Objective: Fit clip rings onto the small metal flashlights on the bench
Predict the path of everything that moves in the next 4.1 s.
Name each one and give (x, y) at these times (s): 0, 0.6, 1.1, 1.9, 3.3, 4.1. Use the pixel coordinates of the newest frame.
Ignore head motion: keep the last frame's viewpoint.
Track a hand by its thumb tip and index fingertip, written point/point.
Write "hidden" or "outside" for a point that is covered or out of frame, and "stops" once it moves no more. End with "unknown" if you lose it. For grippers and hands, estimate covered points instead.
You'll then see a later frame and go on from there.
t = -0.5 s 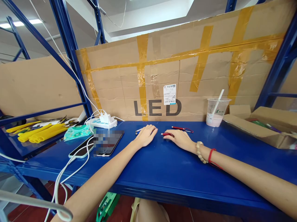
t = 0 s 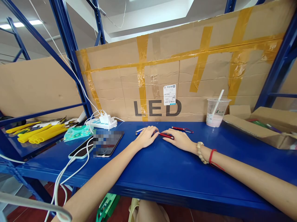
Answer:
red metal pen flashlight: (167, 136) (164, 136) (155, 132) (148, 131) hidden hidden
red metal pen flashlight: (182, 129) (182, 129) (182, 129) (174, 129) (167, 134) (167, 134)
left hand: (159, 132)/(159, 134) (159, 138)/(155, 138) (151, 133)/(150, 134) (146, 133)/(147, 130) (153, 133)/(156, 131) (160, 133)/(161, 132)
right hand: (164, 138)/(161, 134) (165, 137)/(161, 135) (167, 136)/(169, 129) (171, 134)/(170, 128) (166, 136)/(165, 133) (164, 137)/(165, 135)

